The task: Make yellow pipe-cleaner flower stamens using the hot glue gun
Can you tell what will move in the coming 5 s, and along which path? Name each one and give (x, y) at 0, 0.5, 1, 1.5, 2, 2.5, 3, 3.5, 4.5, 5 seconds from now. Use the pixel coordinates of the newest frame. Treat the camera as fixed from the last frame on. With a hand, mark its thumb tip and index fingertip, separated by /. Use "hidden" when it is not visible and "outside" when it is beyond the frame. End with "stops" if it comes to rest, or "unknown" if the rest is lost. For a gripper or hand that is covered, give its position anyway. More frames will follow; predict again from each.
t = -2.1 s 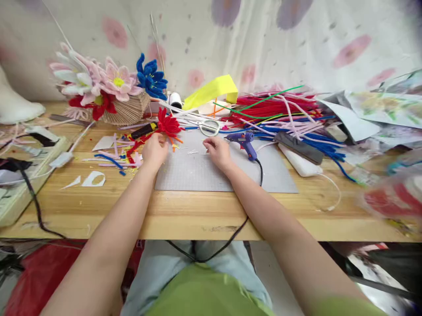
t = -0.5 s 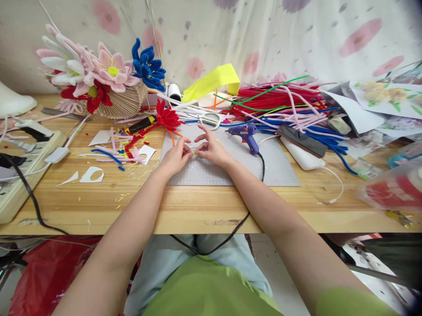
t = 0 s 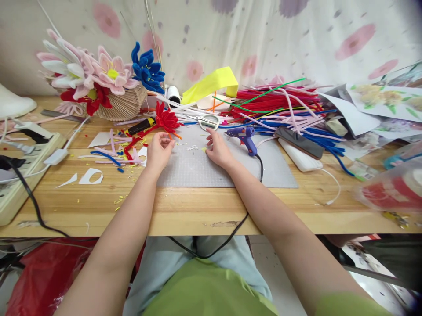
left hand: (174, 143)/(168, 136) (175, 145)/(171, 136) (175, 143)/(166, 131) (176, 146)/(169, 133) (175, 146)/(168, 133) (176, 148)/(165, 134) (172, 141)/(171, 132) (180, 150)/(181, 138) (183, 150)/(184, 140) (193, 149)/(191, 139)
right hand: (208, 151)/(204, 130) (212, 141)/(213, 124) (203, 145)/(199, 124) (196, 142)/(184, 121) (196, 143)/(188, 119) (193, 140)/(193, 113) (188, 144)/(191, 118) (189, 143)/(196, 120) (202, 148)/(205, 123) (198, 150)/(201, 126)

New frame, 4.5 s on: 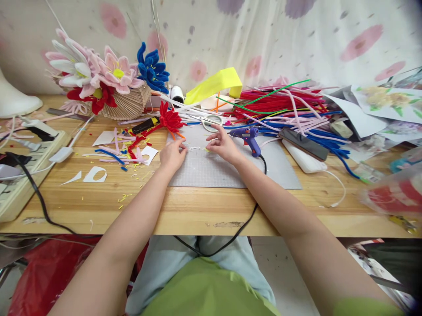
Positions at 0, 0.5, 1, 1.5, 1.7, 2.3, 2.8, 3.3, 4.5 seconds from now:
blue hot glue gun: (248, 134) (248, 134) (248, 134) (248, 134) (248, 134) (249, 131) (225, 147) (223, 150) (229, 145)
left hand: (187, 150)/(188, 140) (196, 149)/(194, 139) (197, 154)/(198, 150) (194, 153)/(194, 153) stops
right hand: (206, 148)/(209, 123) (201, 150)/(205, 126) (199, 153)/(203, 129) (216, 151)/(217, 146) (246, 161)/(256, 162) (241, 138)/(242, 138) (218, 154)/(223, 155) (217, 157)/(219, 156) (222, 153)/(224, 150)

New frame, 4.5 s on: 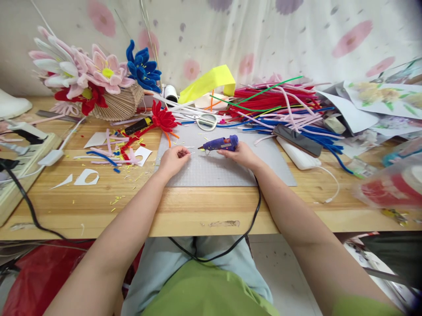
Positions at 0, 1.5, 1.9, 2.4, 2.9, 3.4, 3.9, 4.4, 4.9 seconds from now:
blue hot glue gun: (222, 144) (216, 147) (216, 147) (223, 143) (232, 140) (242, 136) stops
small yellow fringed piece: (202, 149) (202, 149) (202, 149) (202, 149) (202, 149) (202, 149) (200, 149) (193, 150) (193, 149)

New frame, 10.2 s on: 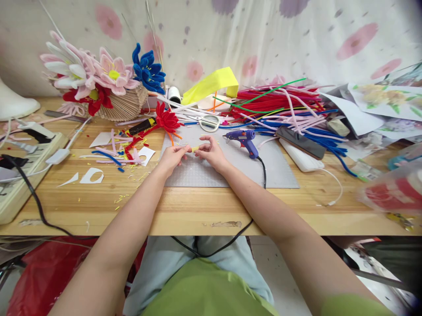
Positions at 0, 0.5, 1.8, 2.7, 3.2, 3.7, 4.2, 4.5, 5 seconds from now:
right hand: (194, 152)/(201, 140) (193, 153)/(199, 141) (192, 152)/(199, 140) (192, 152)/(198, 141) (190, 154)/(196, 141) (191, 152)/(198, 142) (191, 152)/(198, 143) (204, 155)/(206, 147) (241, 151)/(247, 146)

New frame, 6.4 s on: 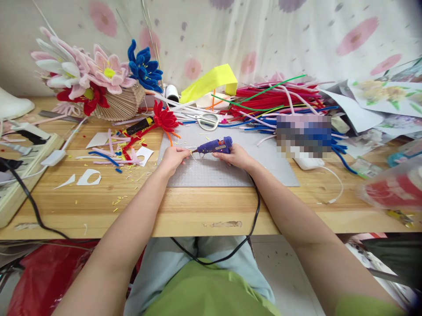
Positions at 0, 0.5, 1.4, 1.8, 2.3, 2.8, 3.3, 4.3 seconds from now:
blue hot glue gun: (217, 147) (217, 147) (216, 148) (231, 139) (250, 133) stops
short thin white stem: (193, 156) (193, 156) (192, 157) (192, 147) (192, 148) (190, 148) stops
left hand: (193, 152)/(191, 153) (193, 153)/(191, 154) (193, 152)/(191, 154) (194, 151)/(190, 152) (190, 148)/(185, 150) (189, 147)/(183, 150) (188, 144)/(189, 151) (190, 149)/(178, 144)
right hand: (212, 154)/(217, 157) (212, 154)/(221, 158) (212, 156)/(218, 158) (223, 146)/(230, 150) (242, 138)/(248, 142) (227, 132)/(235, 120) (189, 152)/(196, 142) (185, 158)/(191, 145)

